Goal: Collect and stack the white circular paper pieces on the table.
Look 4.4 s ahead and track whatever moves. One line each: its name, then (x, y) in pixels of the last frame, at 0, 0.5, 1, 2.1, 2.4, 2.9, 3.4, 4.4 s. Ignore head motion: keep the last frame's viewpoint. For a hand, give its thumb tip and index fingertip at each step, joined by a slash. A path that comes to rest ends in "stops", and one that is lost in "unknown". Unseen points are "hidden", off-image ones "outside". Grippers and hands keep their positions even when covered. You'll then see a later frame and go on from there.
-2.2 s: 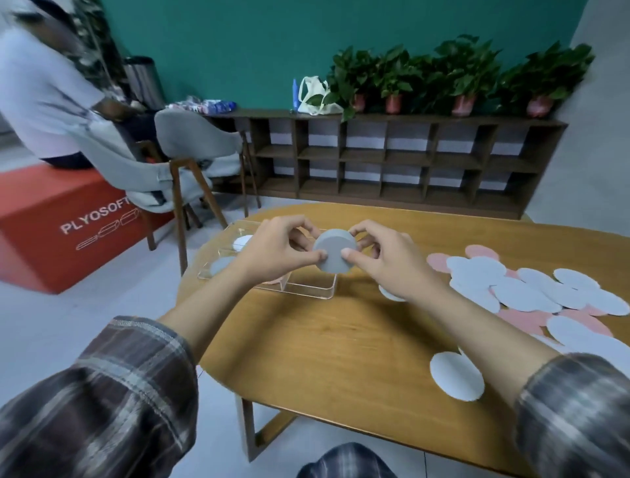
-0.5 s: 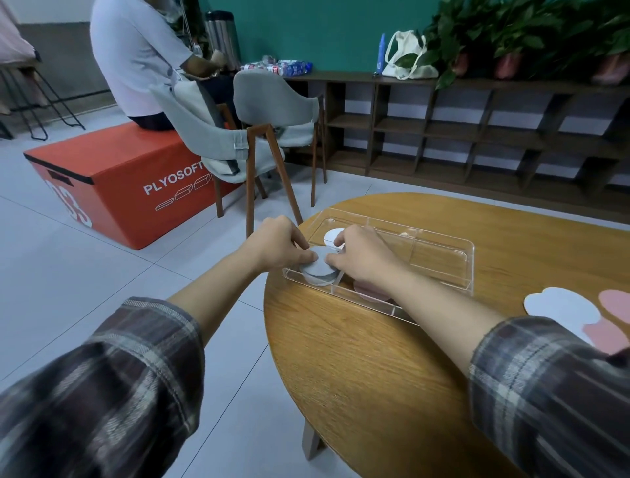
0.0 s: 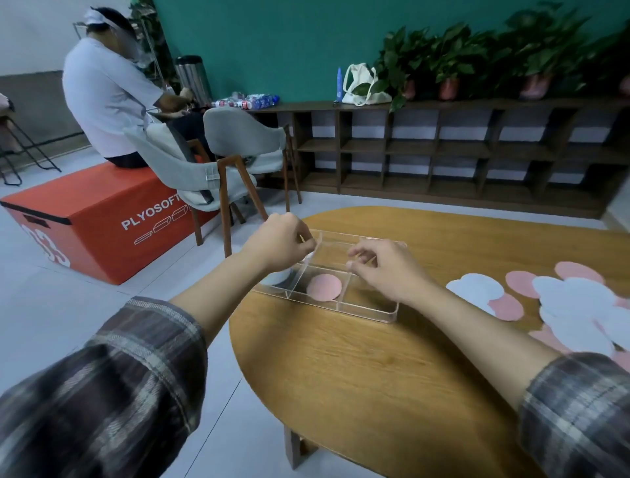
stack of white paper circles: hidden hidden (475, 284) (531, 303) (521, 304) (543, 300) (537, 299) (539, 306)
white paper circle: hidden (474, 316) (474, 316) (492, 315) (520, 304) hidden hidden hidden
white paper circle: hidden (496, 287) (496, 287) (496, 287) (496, 287) (487, 299) (512, 301) hidden
left hand: (313, 239)/(309, 243) (479, 297)/(471, 287) (485, 284)/(473, 287) (491, 301)/(487, 298) (503, 298)/(485, 295) (492, 310)/(486, 292) (498, 288)/(494, 290) (559, 426)/(553, 382)
right hand: (347, 262)/(346, 257) (526, 306)/(512, 292) (520, 314)/(514, 287) (549, 302)/(539, 294) (540, 300)/(525, 296) (564, 297)/(554, 283) (557, 299)/(537, 287) (561, 302)/(547, 294)

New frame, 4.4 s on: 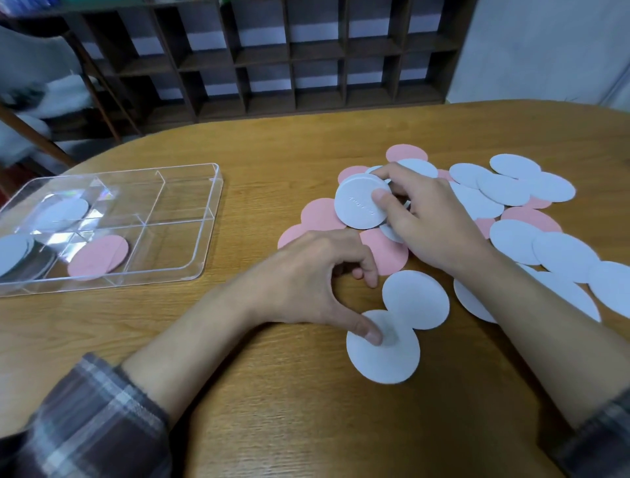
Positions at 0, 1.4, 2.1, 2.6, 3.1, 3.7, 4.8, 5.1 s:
stack of white paper circles: (361, 201) (349, 215) (479, 201) (492, 204) (483, 209) (484, 208) (477, 215) (485, 206)
white paper circle: (383, 346) (349, 217) hidden hidden hidden hidden hidden hidden
white paper circle: (415, 300) (415, 300) (418, 287) (497, 210) hidden hidden hidden hidden
white paper circle: (478, 297) (478, 297) (478, 297) (478, 297) (478, 297) (465, 263) (472, 215) hidden
white paper circle: hidden hidden (527, 291) (527, 291) (527, 291) (527, 291) (527, 291) (502, 286)
left hand: (380, 338)/(375, 286) (332, 216)/(324, 209) (422, 296)/(414, 259) (471, 203)/(451, 202) (494, 239)/(465, 226) (482, 252)/(470, 240) (470, 212)/(440, 214) (505, 295)/(493, 257)
right hand: (380, 189)/(367, 184) (365, 205)/(350, 200) (505, 188)/(483, 181) (522, 182)/(497, 172) (508, 196)/(482, 186) (507, 195)/(484, 179) (490, 212)/(470, 188) (502, 202)/(482, 187)

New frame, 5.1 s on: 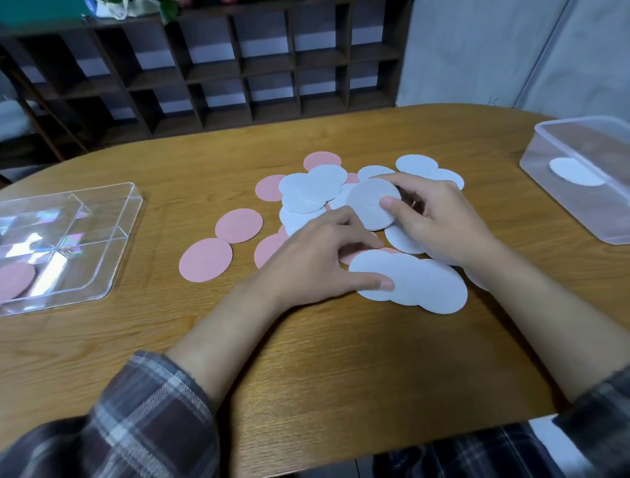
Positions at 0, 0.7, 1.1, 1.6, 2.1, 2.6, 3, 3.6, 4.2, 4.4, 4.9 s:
stack of white paper circles: (373, 204) (372, 201) (365, 210) (374, 202) (375, 202) (361, 209) (356, 211) (379, 193) (380, 193) (374, 204) (362, 210)
white paper circle: (376, 275) (372, 240) (361, 212) hidden hidden hidden hidden hidden hidden hidden hidden
white paper circle: (406, 280) (406, 280) (406, 280) (406, 280) (352, 256) (360, 212) hidden hidden hidden hidden hidden
white paper circle: (438, 287) (438, 287) (438, 287) (438, 287) (438, 287) (438, 287) (438, 287) (421, 282) (394, 241) (374, 209) hidden
left hand: (389, 283)/(383, 249) (355, 232)/(344, 233) (343, 206)/(334, 211) (370, 240)/(339, 231) (360, 240)/(354, 233) (351, 209)/(333, 198) (347, 211)/(342, 205) (413, 291)/(404, 249) (371, 235)/(365, 231) (350, 211)/(341, 211) (344, 211)/(338, 195)
right hand: (386, 199)/(369, 187) (387, 198)/(369, 189) (389, 194)/(363, 186) (386, 195)/(371, 186) (388, 195)/(371, 178) (390, 192)/(359, 182) (371, 207)/(359, 174) (396, 186)/(383, 184) (396, 185)/(379, 159) (392, 190)/(372, 167) (382, 199)/(364, 173)

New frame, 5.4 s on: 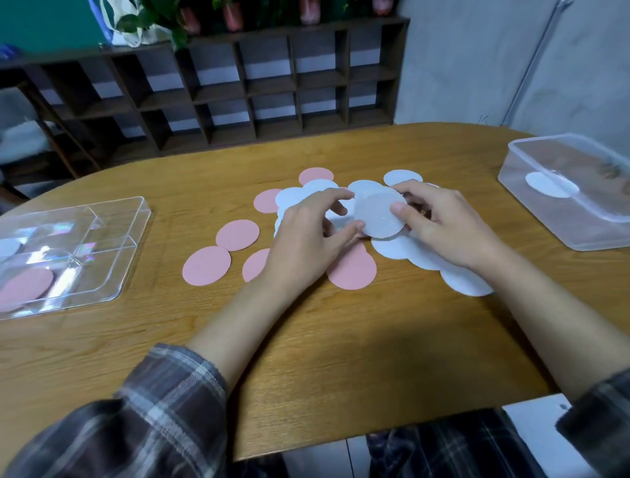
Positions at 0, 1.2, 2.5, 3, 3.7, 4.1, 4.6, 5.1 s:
stack of white paper circles: (380, 214) (441, 221) (450, 209) (436, 224) (446, 215) (448, 215) (437, 224) (432, 223)
white paper circle: (468, 278) (437, 225) hidden hidden hidden hidden hidden hidden
white paper circle: (429, 253) (429, 253) (432, 243) (436, 225) hidden hidden hidden hidden
white paper circle: (393, 244) (393, 244) (393, 244) (393, 244) (404, 242) (418, 240) (438, 225) hidden
left hand: (359, 223)/(352, 198) (418, 224)/(410, 224) (419, 229)/(416, 221) (420, 222)/(416, 207) (419, 241)/(403, 218) (411, 221)/(410, 221) (415, 220)/(404, 222) (414, 219)/(413, 201)
right hand: (395, 205)/(383, 200) (467, 208)/(446, 187) (462, 207)/(450, 194) (462, 208)/(441, 187) (457, 211)/(449, 197) (461, 209)/(447, 190) (461, 210)/(439, 190) (444, 223)/(435, 188)

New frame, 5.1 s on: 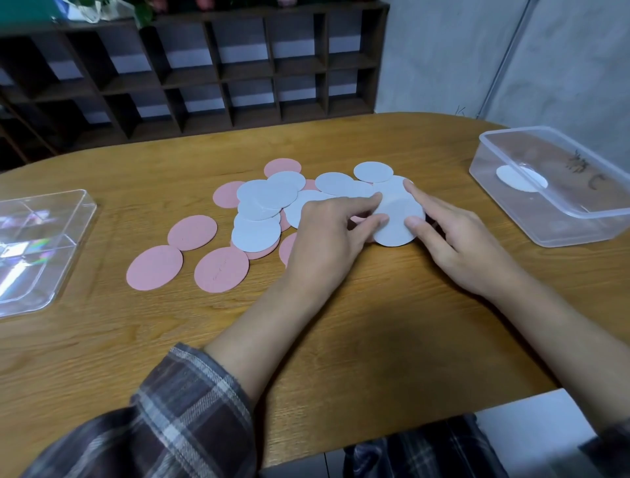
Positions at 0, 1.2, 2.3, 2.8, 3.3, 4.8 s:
left hand: (379, 216)/(378, 196) (363, 193)/(352, 214) (375, 216)/(368, 180) (343, 215)/(326, 195) (341, 205)/(337, 210) (381, 221)/(371, 223)
right hand: (410, 219)/(403, 182) (415, 214)/(404, 190) (406, 219)/(408, 176) (413, 219)/(404, 196) (417, 215)/(407, 193) (405, 225)/(396, 193)

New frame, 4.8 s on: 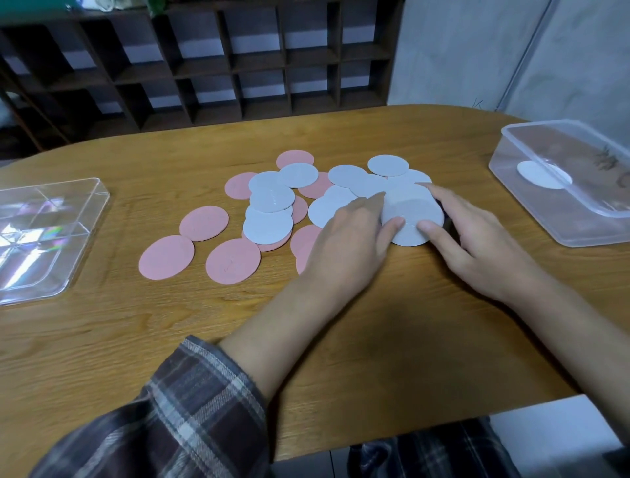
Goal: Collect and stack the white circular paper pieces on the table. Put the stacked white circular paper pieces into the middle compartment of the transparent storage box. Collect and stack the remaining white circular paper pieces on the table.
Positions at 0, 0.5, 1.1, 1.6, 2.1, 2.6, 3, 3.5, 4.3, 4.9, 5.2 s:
stack of white paper circles: (411, 217) (417, 222) (321, 217) outside outside outside outside stops
white paper circle: (272, 198) (272, 198) hidden hidden hidden hidden hidden hidden (270, 196) (288, 192) (293, 179)
left hand: (397, 216)/(386, 218) (401, 227)/(395, 219) (303, 223)/(290, 212) outside outside outside outside (105, 187)/(115, 167) (284, 216)/(273, 191) (267, 187)/(275, 196) (285, 213)/(277, 197)
right hand: (422, 221)/(414, 188) (428, 230)/(421, 217) (347, 209)/(347, 203) (40, 178)/(39, 168) outside outside/(12, 205) outside (135, 176)/(136, 157) (301, 203)/(291, 179) (295, 204)/(288, 194) (309, 180)/(305, 174)

